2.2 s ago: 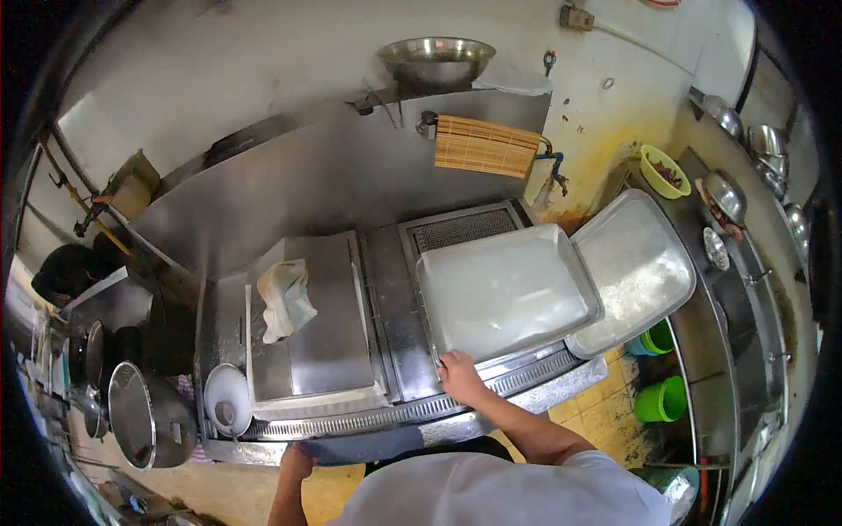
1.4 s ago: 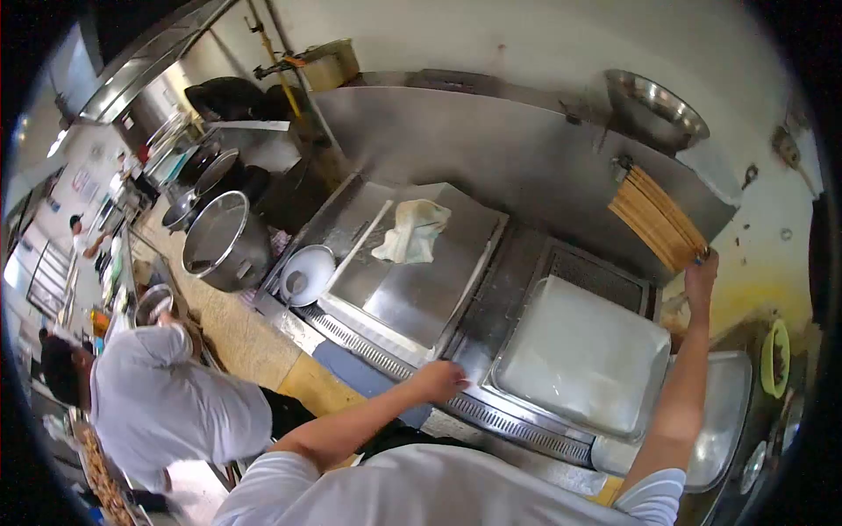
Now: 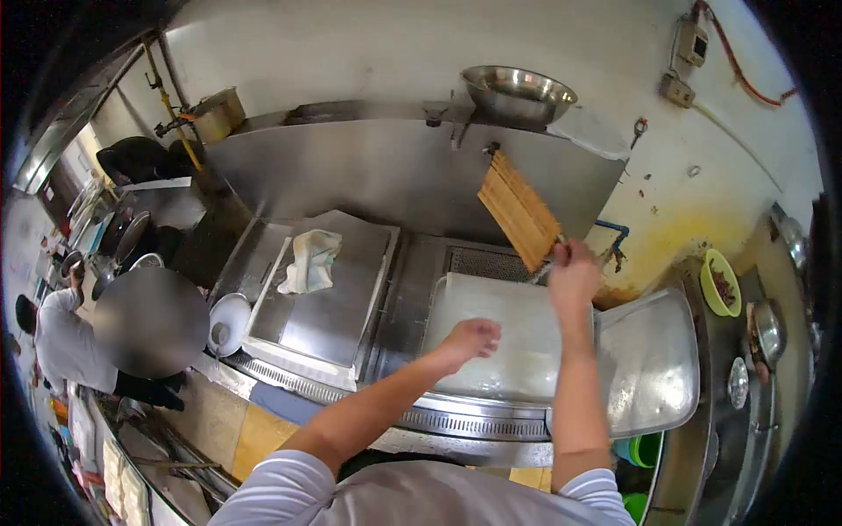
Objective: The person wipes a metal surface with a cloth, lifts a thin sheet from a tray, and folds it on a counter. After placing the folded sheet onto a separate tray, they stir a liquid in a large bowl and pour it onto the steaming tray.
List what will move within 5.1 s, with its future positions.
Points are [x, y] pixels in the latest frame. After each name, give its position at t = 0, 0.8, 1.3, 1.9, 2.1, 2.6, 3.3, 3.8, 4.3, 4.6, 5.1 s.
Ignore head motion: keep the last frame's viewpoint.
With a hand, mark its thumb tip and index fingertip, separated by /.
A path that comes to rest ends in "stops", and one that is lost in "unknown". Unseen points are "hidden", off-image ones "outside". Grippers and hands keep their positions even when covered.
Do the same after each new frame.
swivel faucet draped with bamboo mat: [520, 210] [538, 187] stops
steel steamer lid: [324, 292] [324, 292] [324, 292] [324, 292] [324, 292] [320, 289] [294, 267] [124, 322] [114, 468] [156, 521] outside
white towel with blue marks: [311, 260] [311, 260] [311, 260] [311, 260] [311, 260] [308, 260] [272, 252] [106, 338] [104, 483] outside outside
left hand: [493, 333]/[499, 331] [354, 399]/[362, 401] [273, 423]/[281, 420] [226, 425]/[230, 421] [223, 423]/[226, 413] [223, 403]/[227, 401] [203, 412]/[208, 409] [137, 450]/[139, 447] outside outside outside
right hand: [560, 250]/[567, 244] [496, 313]/[498, 313] [397, 378]/[403, 376] [239, 411]/[244, 408] [256, 365]/[262, 359] [291, 259]/[312, 258] [258, 257]/[273, 255] [108, 363]/[108, 356] [110, 488]/[101, 481] outside/[136, 525] outside

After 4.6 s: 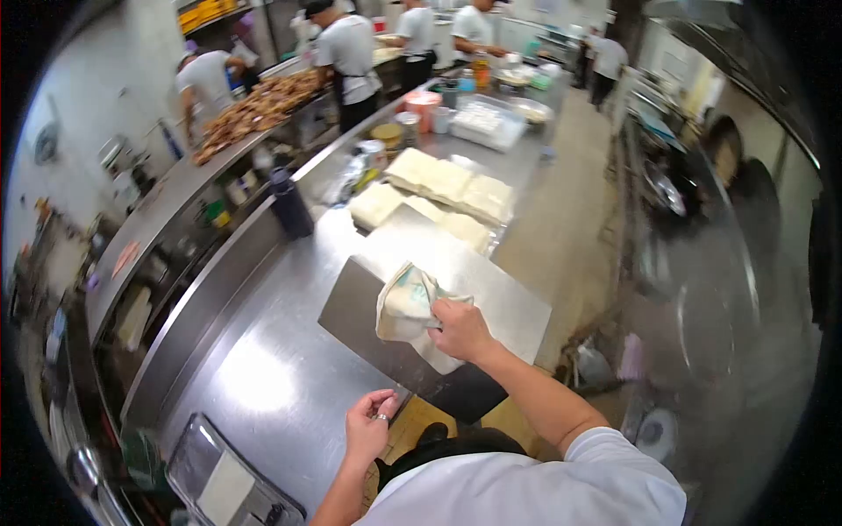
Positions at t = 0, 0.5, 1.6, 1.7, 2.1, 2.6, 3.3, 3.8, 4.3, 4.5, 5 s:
steel steamer lid: [432, 309] [386, 322] [383, 302] stops
white towel with blue marks: [412, 309] [364, 305] [366, 288] stops
left hand: [391, 401]/[392, 393] [361, 416]/[360, 411] [518, 438]/[520, 433] [535, 460]/[537, 456] outside outside outside [702, 481]/[700, 477] [702, 487]/[699, 484] [704, 482]/[704, 481] [720, 458]/[719, 458]
right hand: [434, 327]/[438, 317] [376, 301]/[379, 294] [535, 446]/[542, 435] [544, 466]/[552, 457] outside outside outside outside outside outside unknown

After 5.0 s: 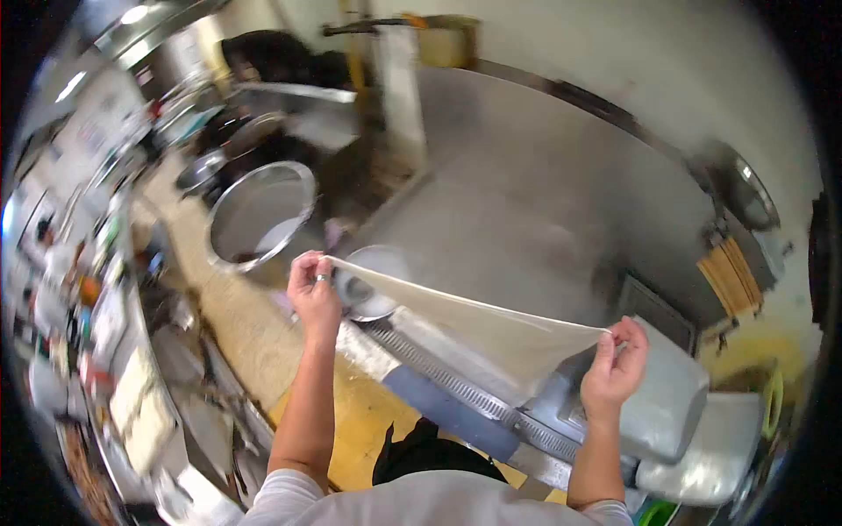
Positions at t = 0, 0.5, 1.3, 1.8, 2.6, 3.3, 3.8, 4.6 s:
white steaming cloth: [480, 335] [254, 477] outside hidden outside outside stops
thin rice noodle sheet: [480, 338] [240, 507] hidden hidden outside stops
left hand: [324, 260]/[322, 262] [144, 502]/[146, 501] unknown
right hand: [606, 337]/[616, 328] [262, 489]/[266, 497] unknown

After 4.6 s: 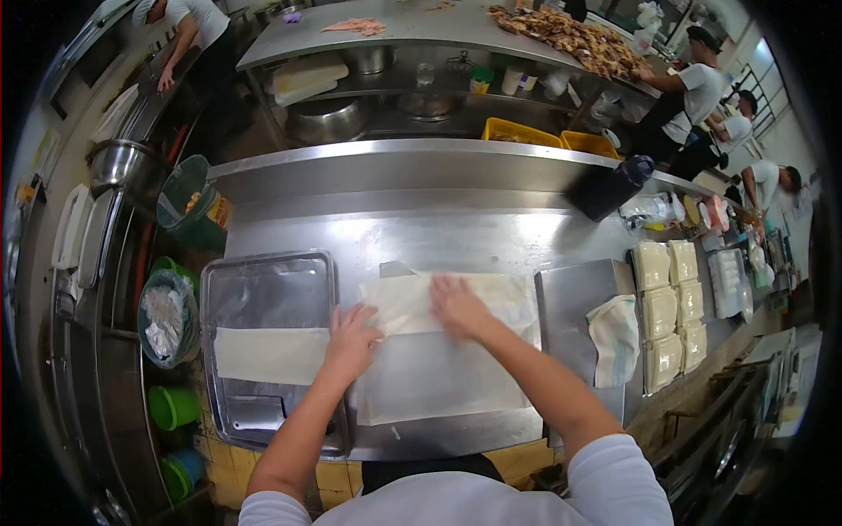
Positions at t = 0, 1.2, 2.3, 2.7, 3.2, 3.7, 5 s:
white steaming cloth: [447, 329] [448, 329] [453, 390] [474, 408] [474, 408] [474, 408] hidden
left hand: [371, 345]/[380, 336] [380, 337]/[379, 328] [379, 468]/[381, 457] [486, 474]/[492, 458] outside outside outside
right hand: [436, 307]/[437, 282] [523, 255]/[556, 219] [523, 438]/[521, 420] [524, 480]/[545, 456] outside outside outside

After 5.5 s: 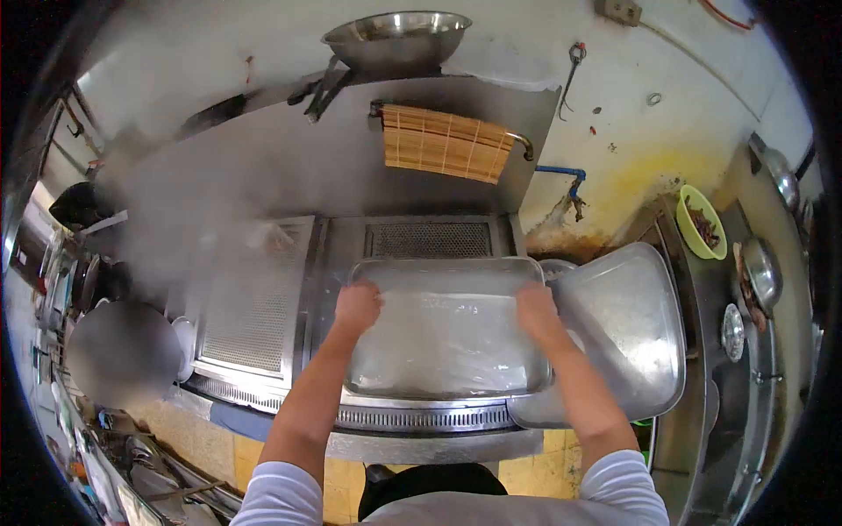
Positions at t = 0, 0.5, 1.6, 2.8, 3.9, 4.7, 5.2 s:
wet white steaming cloth: [447, 335] [427, 347] [92, 375] [230, 345] [229, 310] [220, 308] [207, 306]
left hand: [379, 300]/[376, 297] [284, 296]/[283, 286] [49, 316]/[53, 314] [200, 302]/[197, 301] [203, 257]/[203, 245] [202, 267]/[207, 253] [193, 274]/[197, 259]
right hand: [525, 304]/[523, 298] [606, 250]/[604, 258] [70, 356]/[85, 349] [303, 305]/[309, 305] [286, 267]/[298, 255] [198, 267]/[207, 260] [182, 349]/[192, 346]

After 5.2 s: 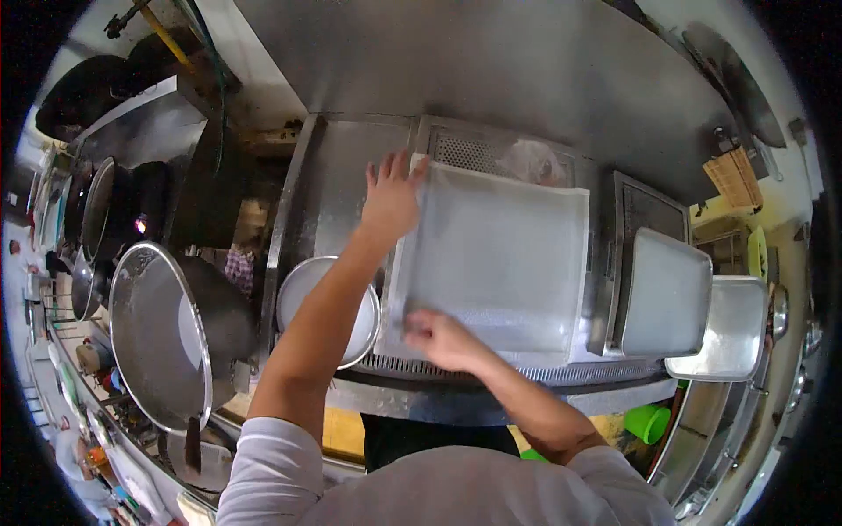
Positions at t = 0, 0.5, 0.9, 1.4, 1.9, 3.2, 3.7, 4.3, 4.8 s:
wet white steaming cloth: [487, 263] [494, 271] [493, 268] [485, 264] [478, 279] stops
long wooden-handled ladle: [193, 434] [193, 434] [193, 434] [193, 434] [193, 434] [193, 434] [164, 426] [174, 399] [173, 383]
left hand: [411, 194]/[419, 166] [414, 349]/[415, 331] [446, 364]/[442, 337] [437, 401]/[434, 376] [399, 419]/[395, 401] [380, 479]/[375, 465] [198, 486]/[181, 474] [184, 446]/[175, 435] [182, 445]/[175, 437]
right hand: [409, 336]/[411, 324] [560, 359]/[560, 353] [589, 224]/[597, 203] [572, 234]/[590, 201] [534, 324]/[544, 300] [403, 465]/[402, 452] [172, 460]/[159, 457] [180, 454]/[184, 448] [208, 443]/[199, 427]

